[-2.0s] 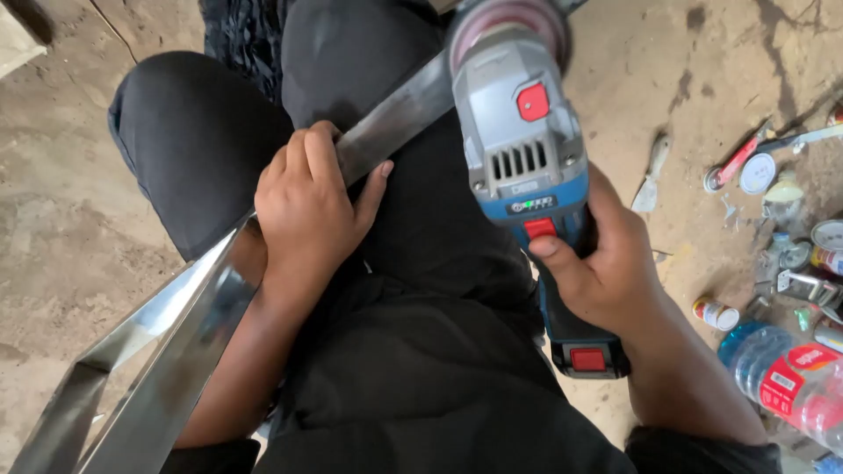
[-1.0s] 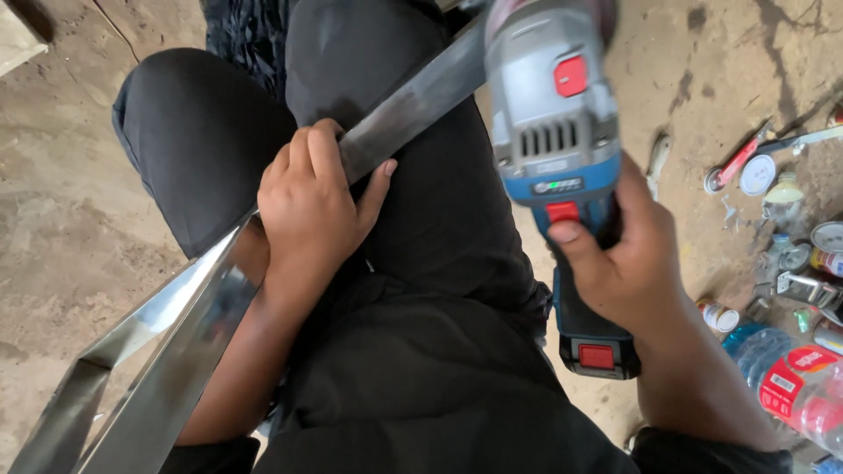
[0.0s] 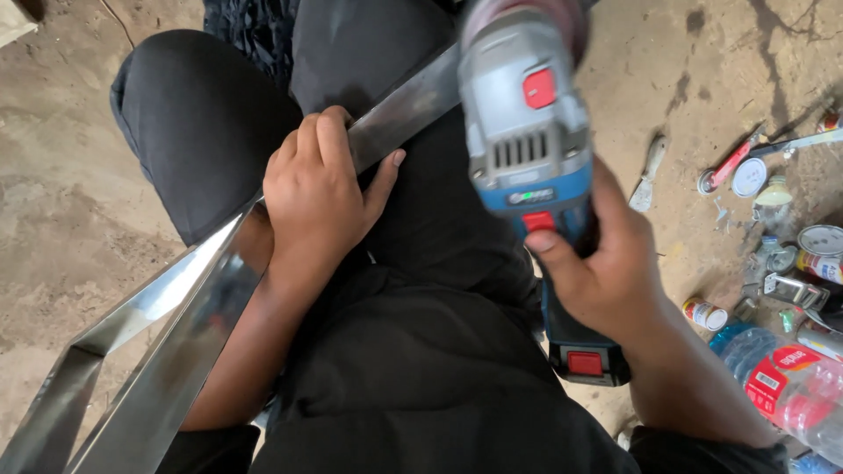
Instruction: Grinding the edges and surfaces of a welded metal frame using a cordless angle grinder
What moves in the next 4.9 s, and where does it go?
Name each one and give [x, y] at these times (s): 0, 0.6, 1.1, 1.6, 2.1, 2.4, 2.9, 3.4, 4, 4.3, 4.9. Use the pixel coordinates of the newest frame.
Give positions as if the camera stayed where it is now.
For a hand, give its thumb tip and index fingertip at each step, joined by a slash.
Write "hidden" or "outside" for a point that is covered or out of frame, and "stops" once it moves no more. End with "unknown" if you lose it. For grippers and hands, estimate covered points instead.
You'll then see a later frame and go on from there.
blue cordless angle grinder: [540, 191] [550, 187] [521, 191] [498, 177] [772, 168] [744, 189] [735, 164] [757, 164] [765, 133] [753, 121] [696, 118]
welded shiny steel frame: [258, 221] [260, 220] [264, 220] [261, 225] [262, 220] [274, 215] [283, 200] [283, 200] [283, 200] [259, 222] [260, 223]
left hand: [392, 144]/[343, 116] [394, 146]/[344, 117] [393, 145]/[344, 116] [390, 146]/[343, 118] [393, 147]/[343, 114] [405, 151]/[351, 97] [569, 322]/[564, 249] [569, 304]/[564, 256] [531, 228]/[526, 200] [383, 148]/[317, 123] [384, 145]/[329, 136]
right hand: [531, 235]/[564, 152] [540, 229]/[581, 147] [521, 236]/[551, 148] [495, 225]/[529, 128] [825, 267]/[839, 135] [734, 297]/[680, 148] [711, 271]/[662, 124] [659, 249]/[599, 207] [640, 229]/[665, 159] [658, 206]/[679, 166] [700, 157]/[678, 133]

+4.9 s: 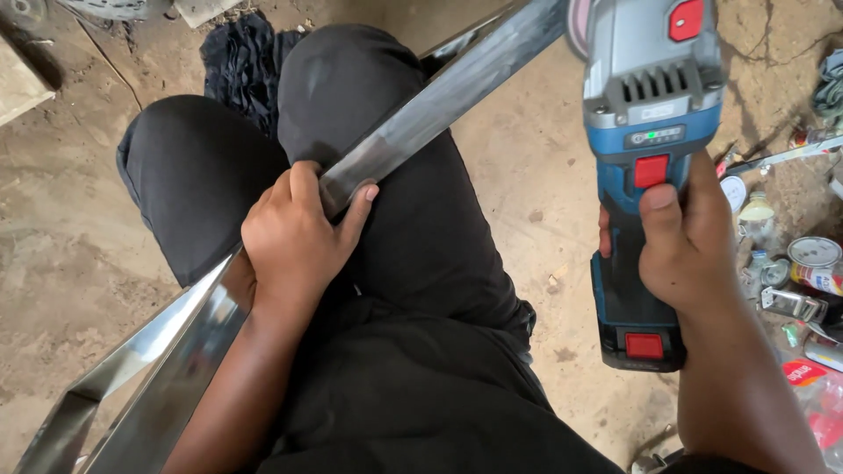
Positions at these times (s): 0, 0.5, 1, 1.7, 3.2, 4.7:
blue cordless angle grinder: [649, 147] [642, 143] [626, 140] [628, 136] [641, 136] [601, 163]
right hand: [654, 183]/[638, 160] [645, 180]/[639, 156] [632, 180]/[629, 163] [634, 177]/[630, 154] [642, 174]/[640, 148] [607, 200]/[611, 164]

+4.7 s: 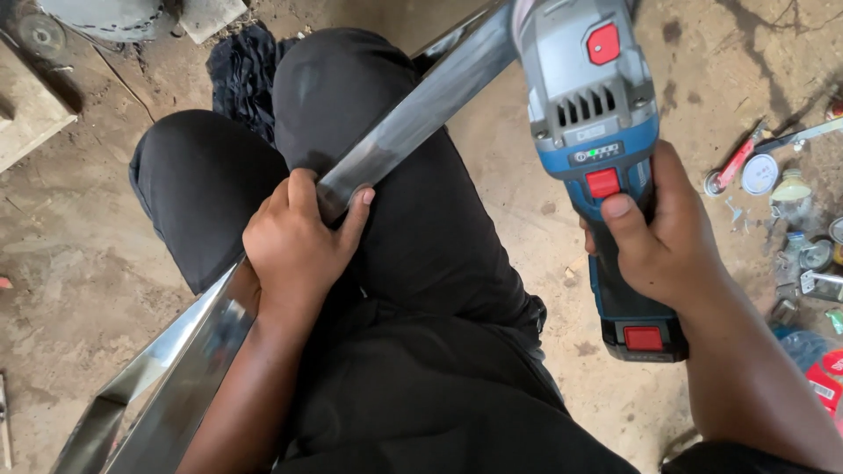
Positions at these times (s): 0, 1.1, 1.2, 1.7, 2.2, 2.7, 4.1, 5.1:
blue cordless angle grinder: [599, 158] [796, 186] [783, 177] [747, 173] [734, 196] [698, 215] [519, 200] [506, 201]
welded shiny steel frame: [253, 269] [124, 245] [109, 253] [136, 378] [226, 451] [248, 466] [247, 461] [245, 456]
left hand: [362, 186]/[314, 192] [239, 115]/[134, 116] [224, 125]/[120, 132] [246, 256]/[166, 267] [316, 319]/[246, 363] [306, 331]/[248, 381] [312, 346]/[238, 379] [300, 333]/[240, 359]
right hand: [607, 196]/[612, 158] [805, 236]/[749, 181] [792, 223]/[738, 175] [759, 219]/[708, 169] [753, 262]/[689, 191] outside/[606, 167] [545, 227]/[480, 184] [528, 229]/[474, 183]

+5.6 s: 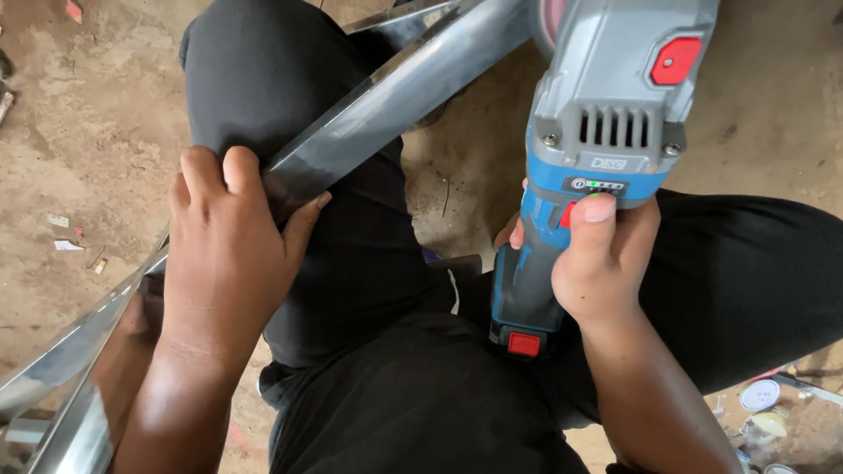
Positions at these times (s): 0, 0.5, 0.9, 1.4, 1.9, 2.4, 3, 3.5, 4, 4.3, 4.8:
blue cordless angle grinder: [590, 178] [593, 173] [586, 180] [592, 171] [588, 170] [583, 175] [562, 185] [557, 188] [613, 177] [590, 176] [598, 159]
left hand: [316, 201]/[249, 180] [322, 201]/[256, 178] [321, 199]/[256, 178] [323, 198]/[257, 177] [320, 196]/[253, 171] [318, 191]/[266, 140] stops
right hand: [595, 196]/[565, 162] [598, 191]/[572, 153] [582, 198]/[565, 151] [593, 189]/[571, 149] [589, 187]/[572, 148] [585, 196]/[559, 163] [557, 211]/[546, 171] [554, 213]/[544, 174] [628, 195]/[578, 162] [592, 196]/[572, 152] [607, 177]/[569, 145]

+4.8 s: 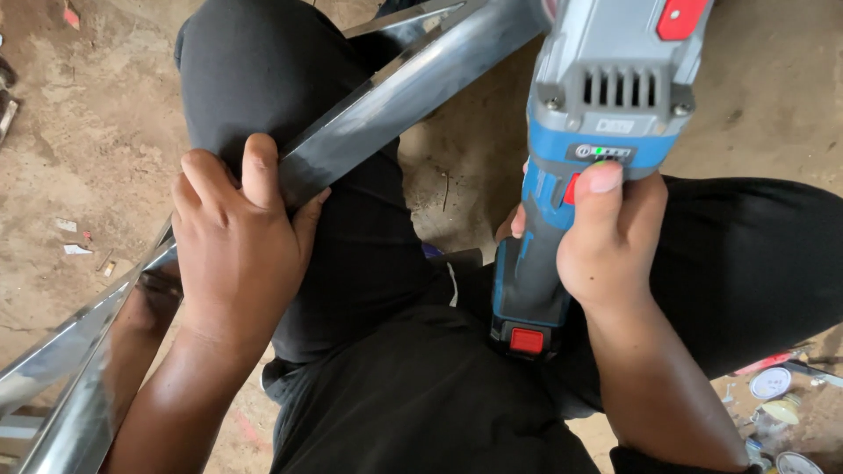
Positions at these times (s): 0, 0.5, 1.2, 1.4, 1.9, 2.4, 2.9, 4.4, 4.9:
blue cordless angle grinder: [593, 147] [585, 153] [557, 158] [592, 138] [586, 150] [574, 153] [572, 151] [566, 154] [535, 173]
right hand: [601, 165]/[563, 135] [585, 174]/[558, 144] [542, 187]/[540, 160] [583, 158]/[575, 133] [576, 177]/[565, 151] [564, 178]/[551, 156] [561, 178]/[557, 147] [563, 178]/[551, 149] [530, 202]/[530, 164]

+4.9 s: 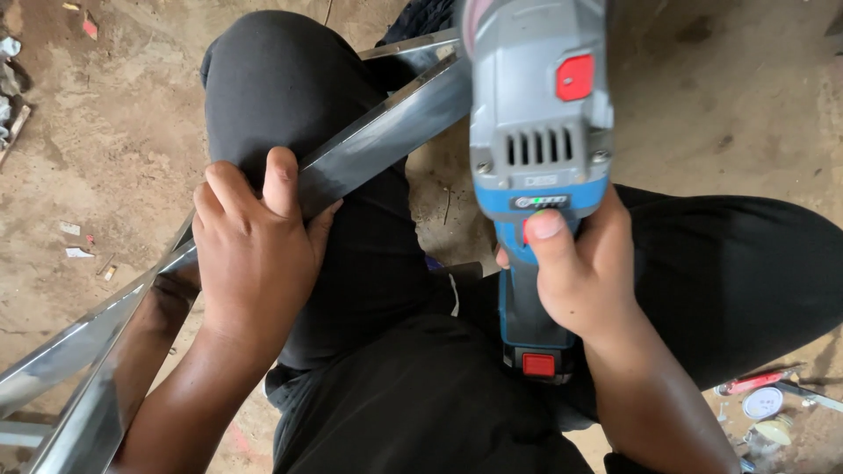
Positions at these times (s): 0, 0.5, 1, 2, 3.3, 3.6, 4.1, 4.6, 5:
blue cordless angle grinder: [540, 190] [531, 195] [538, 193] [704, 223] [617, 203] [587, 203] [592, 200] [599, 193] [581, 197]
welded shiny steel frame: [212, 250] [213, 249] [213, 251] [217, 246] [228, 252] stops
left hand: [321, 198]/[275, 156] [322, 195]/[275, 153] [322, 198]/[274, 154] [321, 207]/[278, 160] [333, 204]/[289, 153] [334, 202]/[289, 154] [335, 200]/[290, 153] stops
right hand: [536, 217]/[534, 181] [525, 224]/[527, 185] [528, 221]/[525, 187] [727, 287]/[653, 199] [604, 260]/[591, 204] [574, 263]/[576, 205] [572, 257]/[578, 197] [581, 250]/[582, 195] [567, 253]/[576, 188]

